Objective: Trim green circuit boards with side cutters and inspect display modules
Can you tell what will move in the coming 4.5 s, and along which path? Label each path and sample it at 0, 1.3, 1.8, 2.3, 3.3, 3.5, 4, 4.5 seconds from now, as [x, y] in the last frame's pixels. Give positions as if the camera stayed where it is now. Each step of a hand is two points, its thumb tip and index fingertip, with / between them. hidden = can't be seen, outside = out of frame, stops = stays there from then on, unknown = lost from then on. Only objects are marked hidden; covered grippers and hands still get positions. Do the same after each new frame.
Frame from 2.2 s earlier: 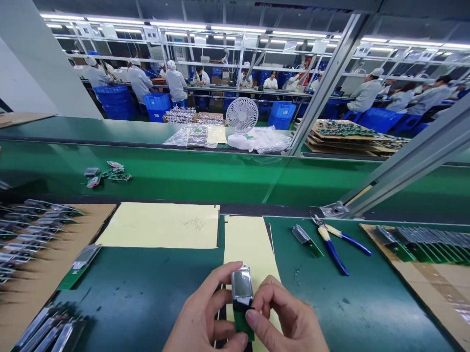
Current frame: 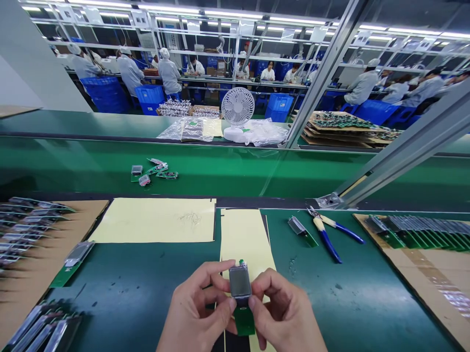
green board with display module: [241, 292] [243, 289] [291, 231] [297, 229] stops
bunch of green circuit boards: [152, 172] [152, 172] [152, 172] [152, 172] [193, 179] [192, 188] [167, 195] [173, 189]
green circuit board with display: hidden hidden hidden hidden [227, 143] [227, 143] [244, 165] [242, 168]
green circuit board with display: hidden hidden hidden hidden [215, 163] [215, 163] [215, 163] [243, 169]
right hand: [239, 296]/[254, 301] [253, 284]/[251, 292] [293, 231]/[300, 234] [297, 227]/[304, 216] [226, 184]/[223, 176] [209, 195]/[199, 193] [244, 164]/[246, 161] [240, 165]/[239, 164]

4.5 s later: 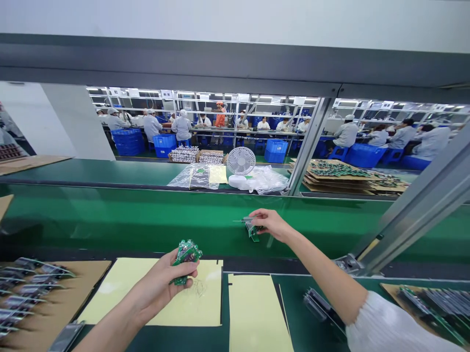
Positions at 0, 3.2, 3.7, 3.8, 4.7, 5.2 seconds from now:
side cutters with blue and cream handles: hidden [351, 304] [264, 298] [231, 310] [211, 281] [213, 281]
bunch of green circuit boards: [186, 261] [201, 336] [176, 323] [172, 319] [161, 306] [161, 307]
green circuit board with display: [250, 227] [226, 341] stops
green circuit board with display: [253, 234] hidden outside stops
left hand: [201, 261]/[198, 254] [210, 324]/[200, 303] [195, 304]/[190, 294] [186, 301]/[185, 294] [178, 293]/[178, 287] [182, 295]/[179, 288]
right hand: [248, 220]/[247, 218] [353, 321]/[364, 322] [277, 310]/[283, 324] [236, 311]/[252, 322] [213, 291]/[215, 268] [223, 288]/[217, 266]

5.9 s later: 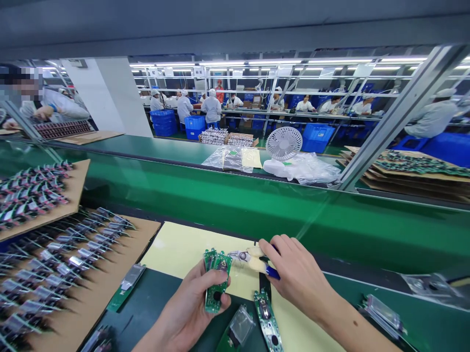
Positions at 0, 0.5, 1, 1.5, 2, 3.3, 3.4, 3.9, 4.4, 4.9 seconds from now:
side cutters with blue and cream handles: [256, 261] [258, 258] [265, 260] [256, 268] [253, 269] [247, 258] [248, 257] [253, 267] [261, 265] [299, 265]
bunch of green circuit boards: [217, 277] [209, 266] [217, 268] [226, 267] [224, 264] [226, 266] [225, 266] [225, 277] [213, 283] [231, 197]
left hand: [228, 272]/[226, 261] [226, 266]/[221, 248] [232, 287]/[221, 245] [236, 287]/[227, 249] [237, 285]/[225, 249] [240, 291]/[237, 257] [238, 292]/[237, 258] [223, 319]/[241, 266] [208, 309]/[226, 265] [235, 198]/[230, 190]
right hand: [273, 264]/[260, 246] [264, 270]/[259, 261] [290, 255]/[264, 242] [274, 267]/[256, 249] [270, 273]/[255, 252] [264, 266]/[247, 242] [263, 265]/[248, 242] [267, 271]/[251, 254] [284, 263]/[259, 245] [321, 278]/[299, 249]

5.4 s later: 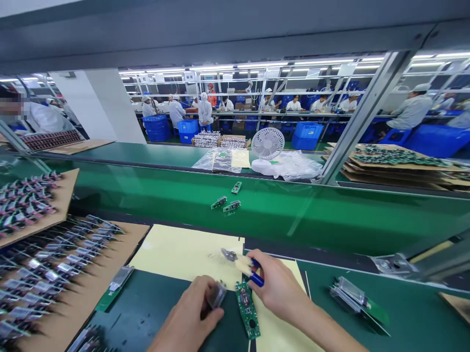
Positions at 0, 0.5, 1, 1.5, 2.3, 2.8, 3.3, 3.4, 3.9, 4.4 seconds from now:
side cutters with blue and cream handles: [244, 264] [236, 252] [234, 267] [232, 264] [235, 268] [239, 258] [232, 264] [231, 264] [229, 262] [231, 268]
green circuit board with display: [248, 309] [226, 292] [201, 274] [198, 269] [201, 270] [200, 272] [213, 289] stops
green circuit board with display: [215, 296] [211, 282] [184, 274] [179, 269] [181, 270] [180, 271] [192, 280] [191, 279] [193, 272] [193, 270]
left hand: [223, 310]/[221, 294] [226, 273]/[227, 275] [206, 273]/[206, 269] [209, 267]/[201, 263] [210, 269]/[204, 266] [206, 271]/[201, 261] [215, 292]/[216, 279] [213, 292]/[214, 277] [213, 286]/[217, 274] [211, 289]/[216, 267]
right hand: [255, 282]/[246, 264] [236, 262]/[231, 251] [251, 277]/[242, 258] [246, 275]/[239, 255] [255, 281]/[239, 264] [265, 261]/[247, 245] [249, 269]/[234, 249] [249, 268]/[234, 249] [247, 268]/[230, 250] [251, 272]/[236, 275]

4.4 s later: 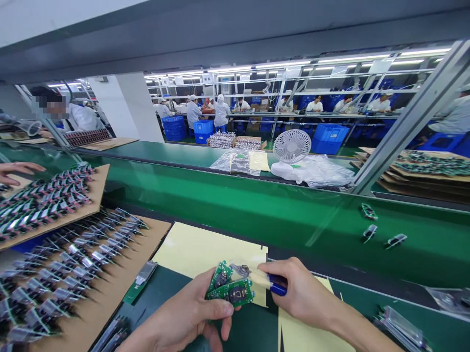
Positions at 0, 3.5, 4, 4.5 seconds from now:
side cutters with blue and cream handles: [260, 279] outside stops
green board with display module: [397, 332] outside outside outside
left hand: [240, 300]/[242, 274] outside outside outside

